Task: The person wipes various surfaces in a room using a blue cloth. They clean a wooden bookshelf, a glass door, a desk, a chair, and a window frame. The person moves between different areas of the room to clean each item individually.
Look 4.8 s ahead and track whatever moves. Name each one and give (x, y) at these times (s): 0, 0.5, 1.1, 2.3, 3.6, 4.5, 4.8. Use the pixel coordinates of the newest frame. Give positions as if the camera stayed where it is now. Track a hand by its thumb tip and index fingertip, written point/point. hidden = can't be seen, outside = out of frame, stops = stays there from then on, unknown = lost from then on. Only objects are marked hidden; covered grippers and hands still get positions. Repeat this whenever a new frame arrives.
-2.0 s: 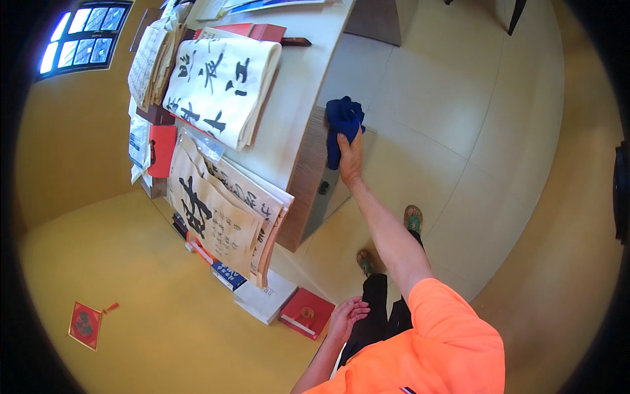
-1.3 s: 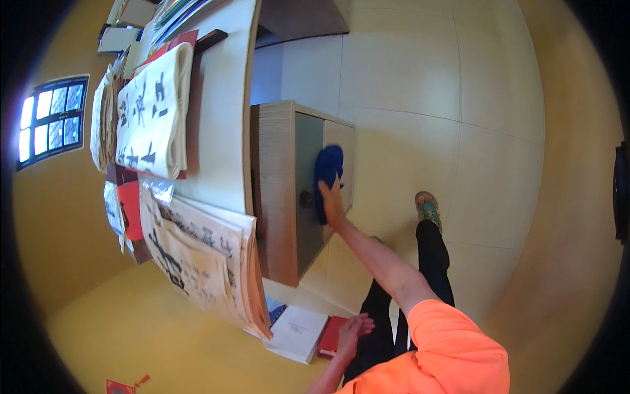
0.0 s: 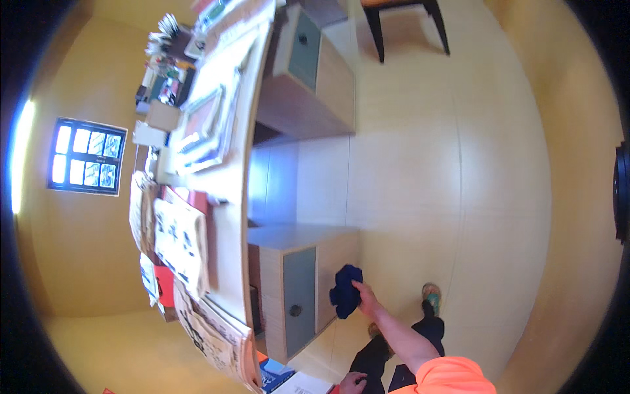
blue cloth: (345, 290) (305, 53) (292, 74) (322, 103) (308, 17) (337, 96) (328, 86)
left hand: (367, 379)/(367, 372) (371, 269)/(374, 264) (291, 135)/(302, 139) (295, 107)/(306, 106) (308, 28)/(309, 27) (338, 108)/(338, 104) (330, 98)/(329, 95)
right hand: (353, 281)/(348, 279) (305, 78)/(304, 62) (283, 93)/(273, 91) (410, 137)/(407, 138) (407, 129)/(402, 129) (411, 119)/(407, 119) (430, 131)/(429, 131)

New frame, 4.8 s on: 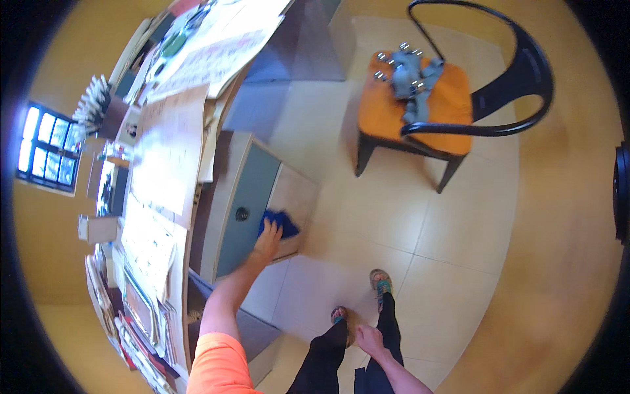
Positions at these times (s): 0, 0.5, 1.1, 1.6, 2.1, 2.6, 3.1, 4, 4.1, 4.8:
blue cloth: (280, 223) (434, 263) (452, 74) (459, 95) (452, 130) (410, 17) (372, 132) (402, 17) (409, 15) (527, 113)
grey strap harness with metal balls: (411, 79) (411, 79) (411, 79) (411, 79) (412, 81) (429, 103) (445, 92) (422, 97) (422, 97) (415, 94)
left hand: (276, 246)/(278, 236) (417, 327)/(427, 281) (367, 107)/(361, 100) (411, 104)/(384, 109) (421, 104)/(391, 107) (449, 120)/(420, 112) (464, 122)/(432, 117) (426, 123)/(405, 126) (425, 122)/(403, 125) (416, 120)/(386, 126)
right hand: (358, 331)/(358, 326) (425, 296)/(408, 278) (450, 94)/(459, 89) (453, 109)/(461, 100) (450, 144)/(455, 138) (413, 22)/(412, 22) (392, 127)/(383, 123) (415, 15)/(412, 14) (421, 14)/(416, 14) (551, 118)/(545, 111)

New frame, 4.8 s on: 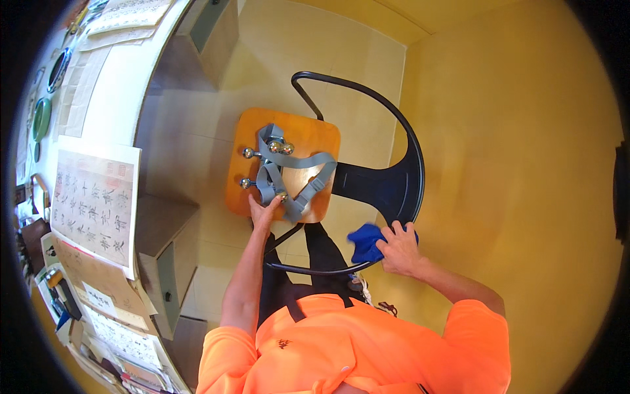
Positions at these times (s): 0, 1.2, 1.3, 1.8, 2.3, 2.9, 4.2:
blue cloth: (370, 241) (295, 257) (266, 257) (388, 206) (385, 130) (322, 25) outside
black metal chair with orange wooden seat: (291, 167) (291, 167) (290, 165) (298, 172) (299, 169) (286, 167) (252, 45)
left hand: (277, 199)/(250, 194) (249, 253)/(247, 239) (250, 260)/(247, 246) (291, 258)/(266, 257) (298, 267)/(276, 279) (314, 274)/(296, 288) (294, 25)/(273, 36)
right hand: (390, 252)/(389, 242) (315, 277)/(307, 265) (292, 275)/(285, 265) (407, 218)/(400, 211) (402, 145)/(397, 128) (332, 27)/(315, 14) outside

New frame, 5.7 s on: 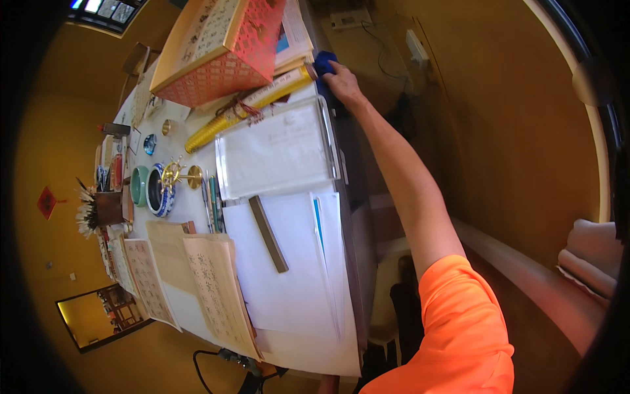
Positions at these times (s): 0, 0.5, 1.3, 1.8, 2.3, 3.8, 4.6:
blue cloth: (324, 65) (359, 222) (377, 251) (369, 199) (378, 280) (335, 374) outside
right hand: (326, 76)/(328, 63) (368, 231)/(362, 210) (370, 246)/(370, 243) (367, 199)/(372, 190) (375, 274)/(376, 268) (337, 375)/(333, 366) outside

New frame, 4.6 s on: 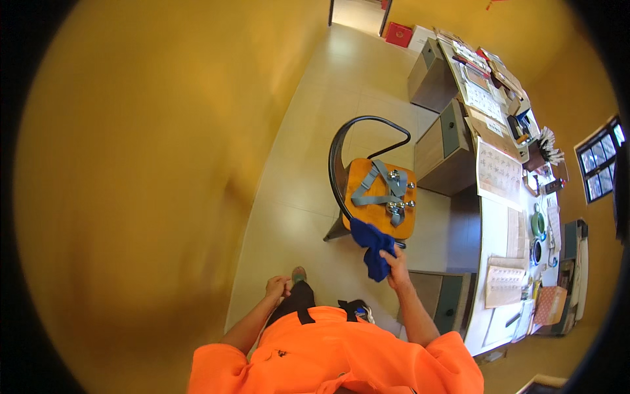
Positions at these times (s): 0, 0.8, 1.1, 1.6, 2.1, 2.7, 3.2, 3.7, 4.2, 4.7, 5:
blue cloth: (374, 246) (340, 158) (349, 136) (376, 84) (399, 60) (432, 58) (416, 59) (412, 49) (424, 45) (438, 56) (460, 69)
black metal chair with orange wooden seat: (376, 199) (379, 184) (382, 173) (399, 162) stops
left hand: (286, 278)/(291, 279) (261, 174)/(262, 178) (291, 141)/(292, 145) (312, 90)/(313, 93) (333, 60)/(334, 63) (349, 38)/(348, 41) (377, 22)/(377, 24) (403, 23)/(403, 25) (416, 27)/(415, 29) (433, 34)/(432, 35) (451, 42)/(450, 43)
right hand: (380, 253)/(381, 241) (332, 164)/(345, 158) (345, 135)/(354, 135) (380, 84)/(384, 88) (402, 59)/(403, 62) (431, 56)/(435, 60) (415, 58)/(419, 61) (408, 45)/(410, 50) (424, 42)/(424, 46) (442, 55)/(440, 56) (463, 69)/(462, 70)

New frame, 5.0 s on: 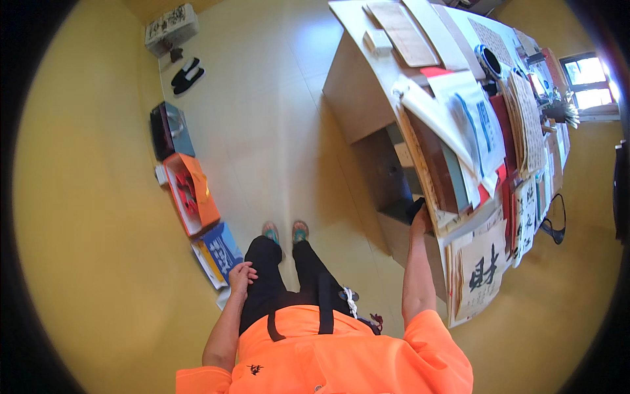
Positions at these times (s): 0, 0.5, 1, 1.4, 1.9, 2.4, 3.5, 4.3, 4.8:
blue cloth: (416, 209) (385, 141) (340, 95) (335, 56) (353, 42) (405, 29) (359, 53) (368, 73) (340, 31)
left hand: (247, 267)/(251, 264) (211, 165)/(216, 165) (215, 74)/(220, 76) (235, 20)/(238, 24) outside outside outside outside outside
right hand: (425, 204)/(433, 205) (392, 130)/(405, 139) (349, 87)/(361, 91) (337, 50)/(348, 66) (358, 39)/(369, 52) (389, 28)/(405, 25) (352, 49)/(357, 55) (359, 73)/(366, 76) (343, 32)/(346, 39)

